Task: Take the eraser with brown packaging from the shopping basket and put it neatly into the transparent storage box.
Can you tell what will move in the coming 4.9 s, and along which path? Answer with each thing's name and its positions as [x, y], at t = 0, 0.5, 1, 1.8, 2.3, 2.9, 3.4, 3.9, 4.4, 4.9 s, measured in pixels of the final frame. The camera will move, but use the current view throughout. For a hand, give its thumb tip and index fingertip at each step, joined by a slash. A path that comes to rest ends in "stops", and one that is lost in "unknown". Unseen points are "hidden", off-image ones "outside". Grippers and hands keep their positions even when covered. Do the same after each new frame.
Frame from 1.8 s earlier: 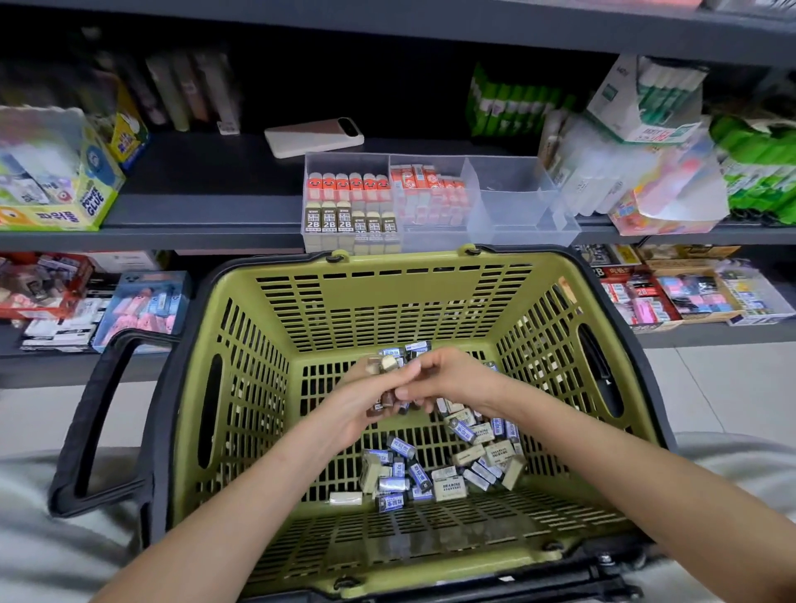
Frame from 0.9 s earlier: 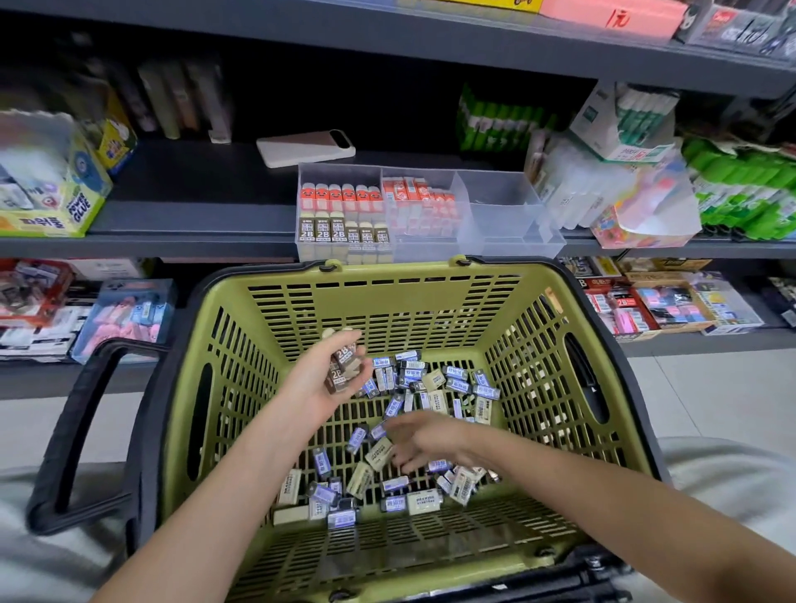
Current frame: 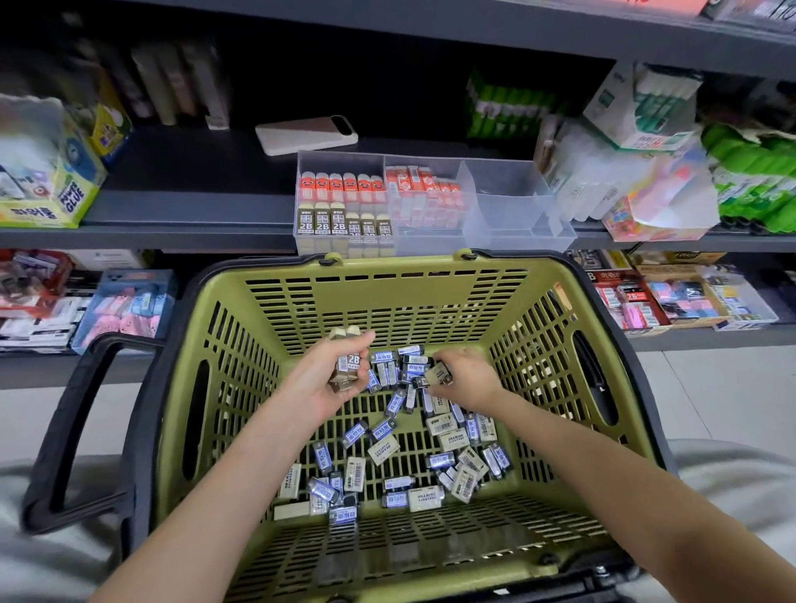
bunch of brown 2B erasers: [346, 362] [350, 363] [360, 352] [277, 208] [254, 203] [337, 163] [371, 196] [366, 208] [237, 220] [239, 218]
beige eraser: [438, 374] [446, 392] [434, 366] [487, 183] [465, 200] stops
second beige eraser: hidden hidden hidden hidden [504, 177] [470, 181] hidden hidden hidden hidden
brown 2B eraser: hidden hidden hidden hidden hidden hidden hidden [386, 195] [349, 202] [335, 219]
left hand: [380, 338]/[368, 344] [386, 342]/[374, 343] [393, 362]/[377, 357] [304, 230]/[290, 215] [280, 224]/[267, 210] [377, 180]/[359, 170] [396, 164]/[394, 168] [400, 169]/[413, 173] [240, 173]/[257, 171] [240, 172]/[268, 174]
right hand: [425, 385]/[432, 356] [429, 417]/[434, 384] [418, 385]/[418, 361] [482, 181]/[482, 178] [497, 132]/[491, 161] [471, 178]/[470, 165] [455, 149]/[449, 161] [374, 210]/[379, 202] [346, 207]/[370, 222] [337, 198]/[347, 215]

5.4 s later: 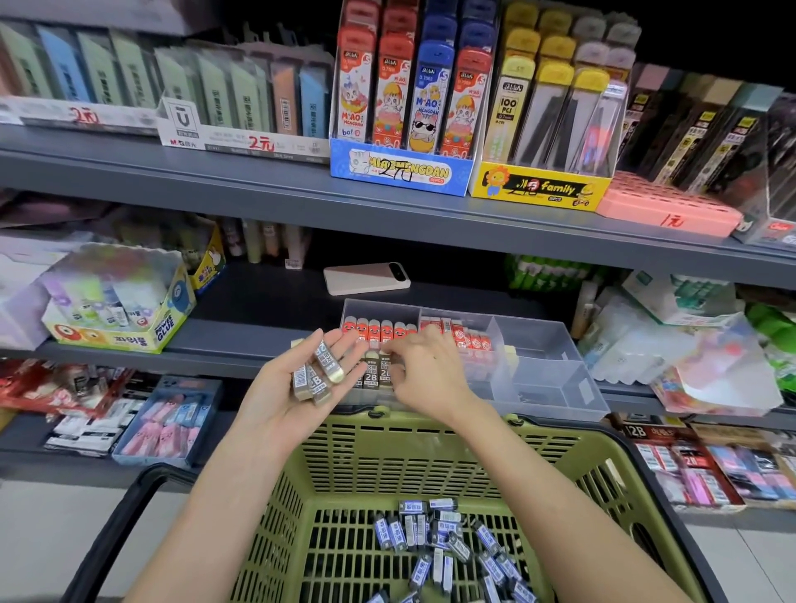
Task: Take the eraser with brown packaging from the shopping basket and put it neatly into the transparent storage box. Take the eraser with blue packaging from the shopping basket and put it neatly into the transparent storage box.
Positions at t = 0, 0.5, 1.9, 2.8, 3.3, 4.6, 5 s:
bunch of brown 2B erasers: [315, 374] [332, 372] [348, 391] [374, 361] hidden [347, 372] [363, 370]
brown 2B eraser: hidden hidden [383, 339] [414, 366] [415, 377] hidden [415, 376]
left hand: [329, 337]/[351, 334] [342, 332]/[366, 330] [399, 344]/[401, 343] [411, 377]/[409, 354] [408, 373]/[407, 351] [320, 369]/[329, 349] [348, 455]/[360, 446]
right hand: [395, 358]/[381, 339] [364, 342]/[370, 353] [384, 351]/[382, 354] [416, 340]/[418, 341] [415, 353]/[409, 350] [350, 350]/[354, 375] [449, 519]/[455, 504]

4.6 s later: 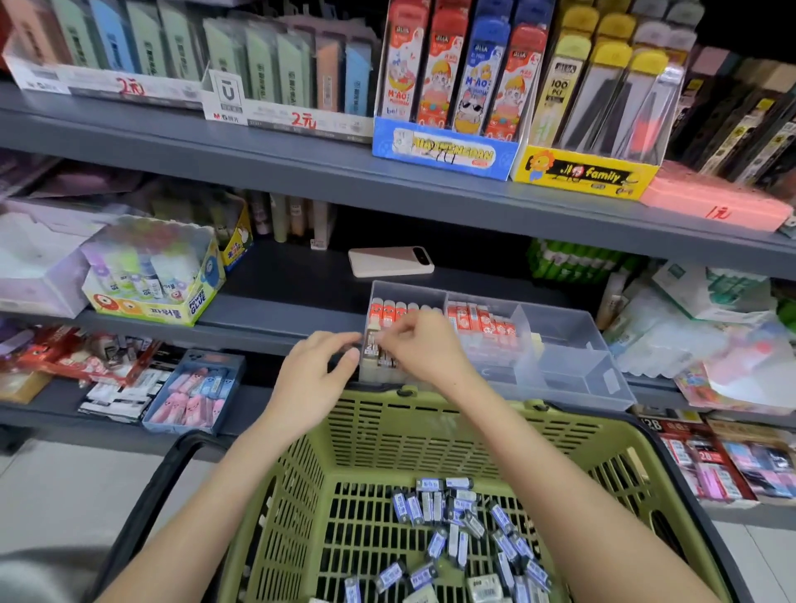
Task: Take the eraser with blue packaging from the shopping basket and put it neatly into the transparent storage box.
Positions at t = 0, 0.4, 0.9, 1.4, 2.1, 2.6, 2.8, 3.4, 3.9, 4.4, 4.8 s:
bunch of blue erasers: [434, 501] [434, 501] [437, 502] [439, 504] [442, 502] [474, 449] [469, 449] [441, 390] [414, 336] [428, 319] [403, 312]
blue eraser: hidden hidden hidden hidden hidden hidden hidden [456, 423] [424, 365] [457, 344] [486, 327]
left hand: [351, 348]/[359, 328] [379, 432]/[390, 423] [437, 509]/[405, 481] [440, 515]/[422, 486] [428, 517]/[424, 502] [446, 405]/[493, 429] [450, 397]/[486, 426] [444, 335]/[472, 359] [407, 291]/[431, 312] [414, 274]/[445, 287] [391, 272]/[416, 278]
right hand: [381, 331]/[385, 354] [468, 498]/[473, 485] [444, 535]/[456, 480] [452, 531]/[454, 502] [457, 532]/[455, 498] [461, 442]/[467, 399] [443, 439]/[454, 396] [512, 347]/[506, 355] [456, 378]/[467, 379] [454, 322]/[453, 356] [474, 341]/[480, 339]

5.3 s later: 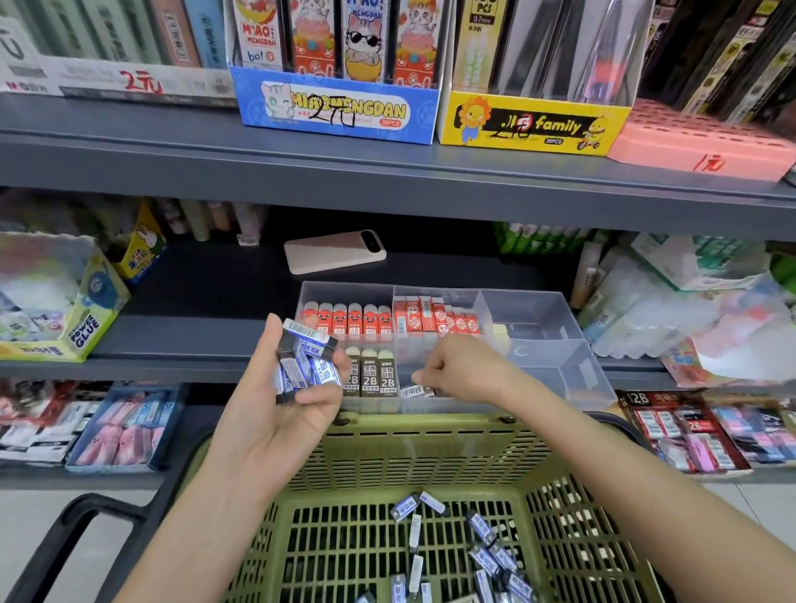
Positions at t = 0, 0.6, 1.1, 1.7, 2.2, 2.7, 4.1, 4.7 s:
bunch of blue erasers: [307, 361] [331, 364] [322, 371] [314, 372] [329, 373] [360, 408] [327, 400] [326, 397]
blue eraser: hidden [348, 355] [419, 329] [415, 377] stops
blue eraser: hidden hidden [328, 348] [320, 349] [337, 351] [428, 311] [414, 366] [413, 366]
blue eraser: hidden hidden hidden hidden hidden [371, 406] [339, 397] [338, 394]
blue eraser: hidden hidden hidden hidden hidden [347, 414] [314, 404] [313, 401]
left hand: [284, 312]/[324, 324] [316, 312]/[370, 322] [303, 325]/[339, 334] [292, 327]/[336, 331] [311, 329]/[357, 335] [365, 354]/[399, 356] [325, 348]/[362, 359] [320, 345]/[360, 356]
right hand: [413, 372]/[438, 394] [335, 367]/[333, 334] [412, 314]/[420, 284] [415, 353]/[399, 355] [404, 335]/[393, 339] [418, 312]/[421, 305] [420, 350]/[419, 359] [423, 359]/[424, 370]

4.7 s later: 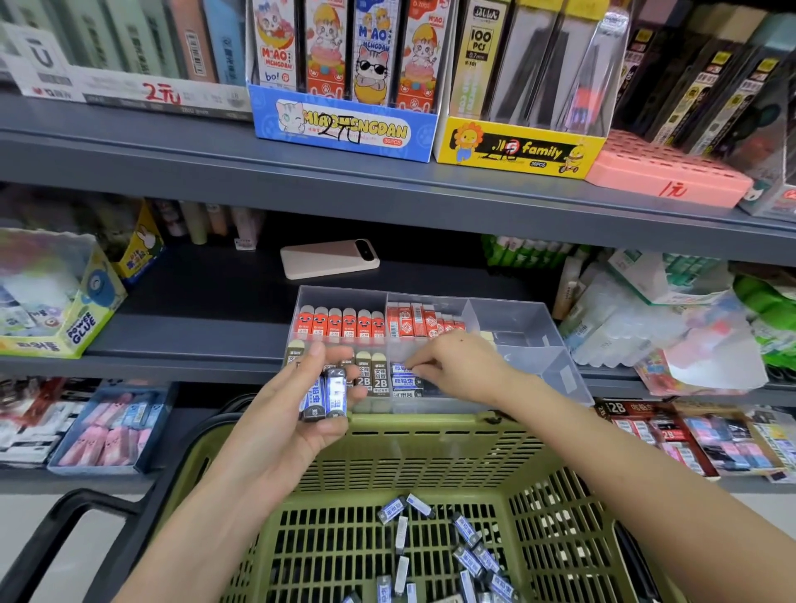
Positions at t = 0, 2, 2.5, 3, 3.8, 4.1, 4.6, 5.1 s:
blue eraser: [336, 390] [349, 392] [447, 383] [442, 394] stops
blue eraser: [312, 397] hidden [298, 397] [306, 400] [395, 355] [425, 344] [449, 340] [439, 382]
right hand: [414, 362]/[414, 373] [343, 409]/[350, 408] [447, 374]/[441, 372] [437, 378]/[432, 379] [404, 366]/[412, 363] [446, 335]/[435, 327] [438, 336]/[448, 329] [428, 384]/[424, 365]

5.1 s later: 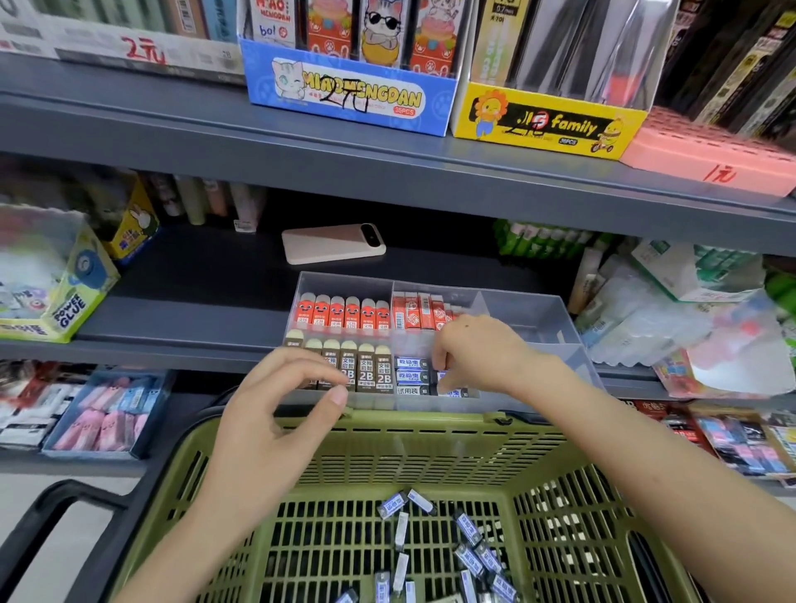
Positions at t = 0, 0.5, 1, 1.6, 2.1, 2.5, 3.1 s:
second bunch of blue erasers: [476, 545] [476, 545] [476, 552] [469, 540] [441, 525] [399, 558] [320, 540]
left hand: [349, 390]/[354, 387] [331, 397]/[342, 391] [364, 529]/[378, 530] [378, 545]/[391, 551] [414, 506]/[432, 520] [406, 489]/[436, 525] [338, 472]/[357, 518]
right hand: [434, 379]/[431, 359] [432, 380]/[428, 373] [460, 582]/[497, 522] [448, 561]/[459, 505] [420, 542]/[429, 486] [400, 550]/[393, 496] [418, 498]/[426, 490]

